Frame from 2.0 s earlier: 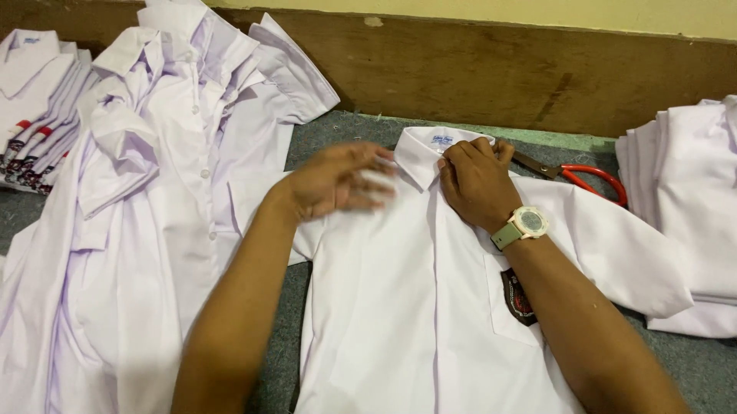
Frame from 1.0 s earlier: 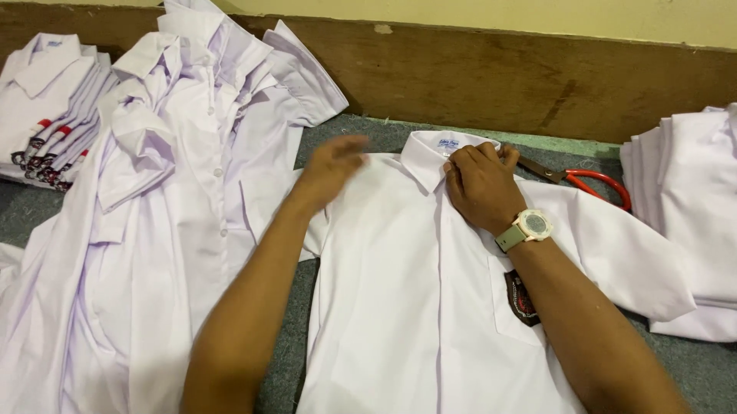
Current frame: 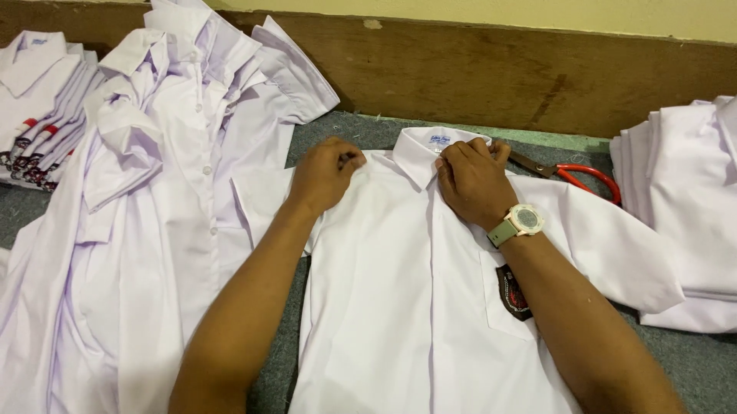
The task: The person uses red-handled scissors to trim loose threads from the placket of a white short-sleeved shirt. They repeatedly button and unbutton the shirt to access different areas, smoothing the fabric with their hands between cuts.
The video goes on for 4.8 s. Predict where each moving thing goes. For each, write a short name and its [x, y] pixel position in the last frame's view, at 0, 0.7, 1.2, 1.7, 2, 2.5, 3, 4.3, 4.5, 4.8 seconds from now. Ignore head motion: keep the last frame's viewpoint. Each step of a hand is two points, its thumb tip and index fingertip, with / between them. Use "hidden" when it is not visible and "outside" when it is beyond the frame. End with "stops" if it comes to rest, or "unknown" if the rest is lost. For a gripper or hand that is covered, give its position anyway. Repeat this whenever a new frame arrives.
left hand: [359, 163]/[363, 161] [302, 126]/[314, 125] [280, 128]/[291, 135] [197, 104]/[236, 112] [177, 104]/[229, 110] [231, 138]/[242, 88] [390, 172]/[385, 212] [400, 191]/[424, 214] [396, 187]/[418, 189] [403, 198]/[422, 181]
right hand: [440, 163]/[445, 164] [441, 163]/[445, 164] [455, 150]/[459, 153] [452, 156]/[456, 158] [450, 160]/[453, 157] [459, 155]/[439, 160] [391, 202]/[376, 154] [383, 214]/[392, 215] [383, 197]/[376, 186] [399, 190]/[386, 182]

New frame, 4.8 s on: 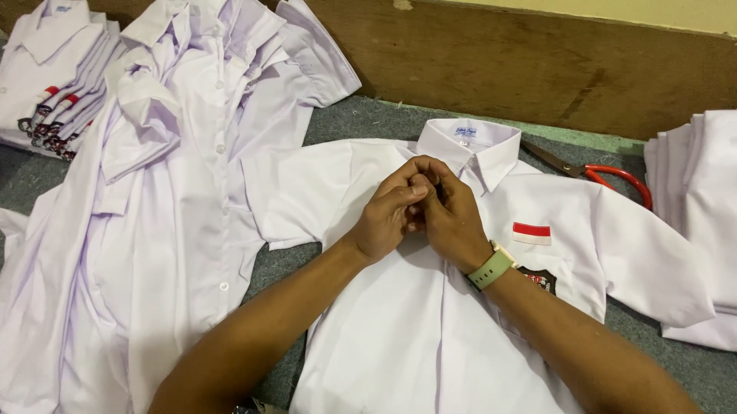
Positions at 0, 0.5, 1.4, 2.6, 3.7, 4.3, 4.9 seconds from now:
white short-sleeved shirt with badge: [441, 292] [441, 292] [458, 293] stops
left hand: [424, 189]/[445, 172] [435, 221]/[443, 208] [448, 234]/[463, 220] [462, 222]/[471, 208] [463, 222]/[465, 213] stops
right hand: [420, 181]/[407, 172] [491, 189]/[482, 192] [479, 218]/[474, 228] [479, 219]/[488, 222] [475, 219]/[475, 217] stops

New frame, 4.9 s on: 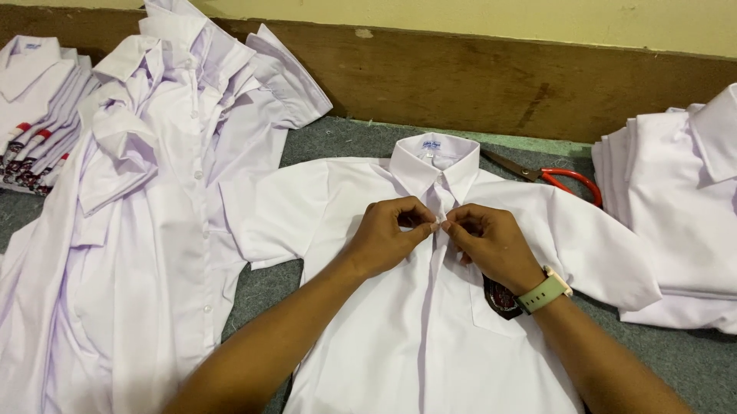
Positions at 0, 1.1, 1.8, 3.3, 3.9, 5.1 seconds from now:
left hand: [431, 229]/[435, 225] [430, 228]/[435, 224] [433, 223]/[432, 219] [426, 222]/[435, 201] [429, 227]/[432, 201] [436, 280]/[423, 296]
right hand: [447, 226]/[443, 223] [447, 224]/[440, 221] [439, 232]/[439, 221] [439, 233]/[441, 222] [443, 226]/[439, 221] [430, 171]/[433, 169]

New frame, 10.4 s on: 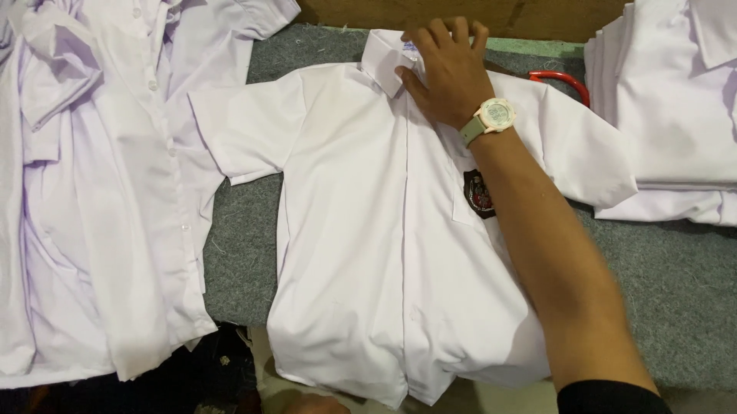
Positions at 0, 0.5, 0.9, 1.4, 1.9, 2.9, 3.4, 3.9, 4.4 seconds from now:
white short-sleeved shirt with badge: [407, 205] [411, 196] [411, 196] [409, 188] [419, 194] stops
right hand: [401, 71]/[408, 41] [425, 192]/[420, 166] [453, 154]/[448, 142] [404, 184]/[424, 183] [433, 172]/[436, 181] [438, 163]/[432, 180] [524, 95]/[514, 84] [551, 111]/[557, 86] [554, 104]/[566, 109]

